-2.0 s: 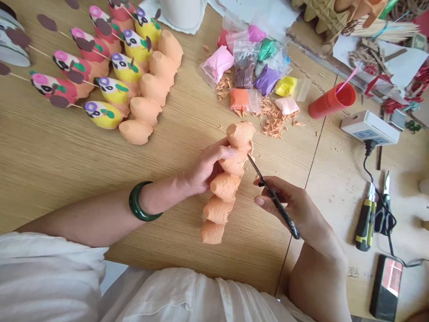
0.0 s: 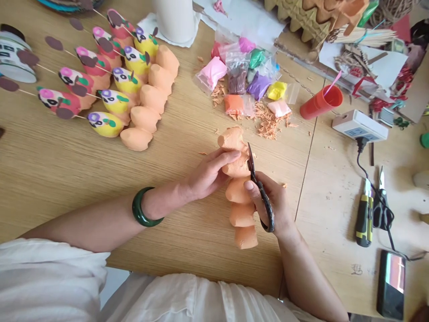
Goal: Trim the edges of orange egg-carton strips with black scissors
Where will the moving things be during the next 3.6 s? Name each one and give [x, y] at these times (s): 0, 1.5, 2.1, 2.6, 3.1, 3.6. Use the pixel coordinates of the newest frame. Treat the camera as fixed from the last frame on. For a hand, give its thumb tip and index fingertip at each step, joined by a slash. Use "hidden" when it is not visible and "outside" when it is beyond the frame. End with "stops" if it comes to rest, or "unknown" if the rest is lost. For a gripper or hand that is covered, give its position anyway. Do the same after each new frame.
orange egg-carton strip: [239, 190] [237, 196] [235, 204] [233, 206] [230, 205] [227, 207]
black scissors: [259, 187] [260, 184] [260, 177] stops
left hand: [243, 150]/[245, 157] [248, 158]/[251, 161] [247, 159]/[252, 163] [248, 163]/[253, 166] [247, 163]/[252, 167] [248, 169]/[252, 173]
right hand: [239, 183]/[243, 187] [244, 178]/[242, 180] [261, 178]/[256, 164] [257, 174]/[256, 164] [256, 175]/[255, 167] [256, 176]/[256, 168]

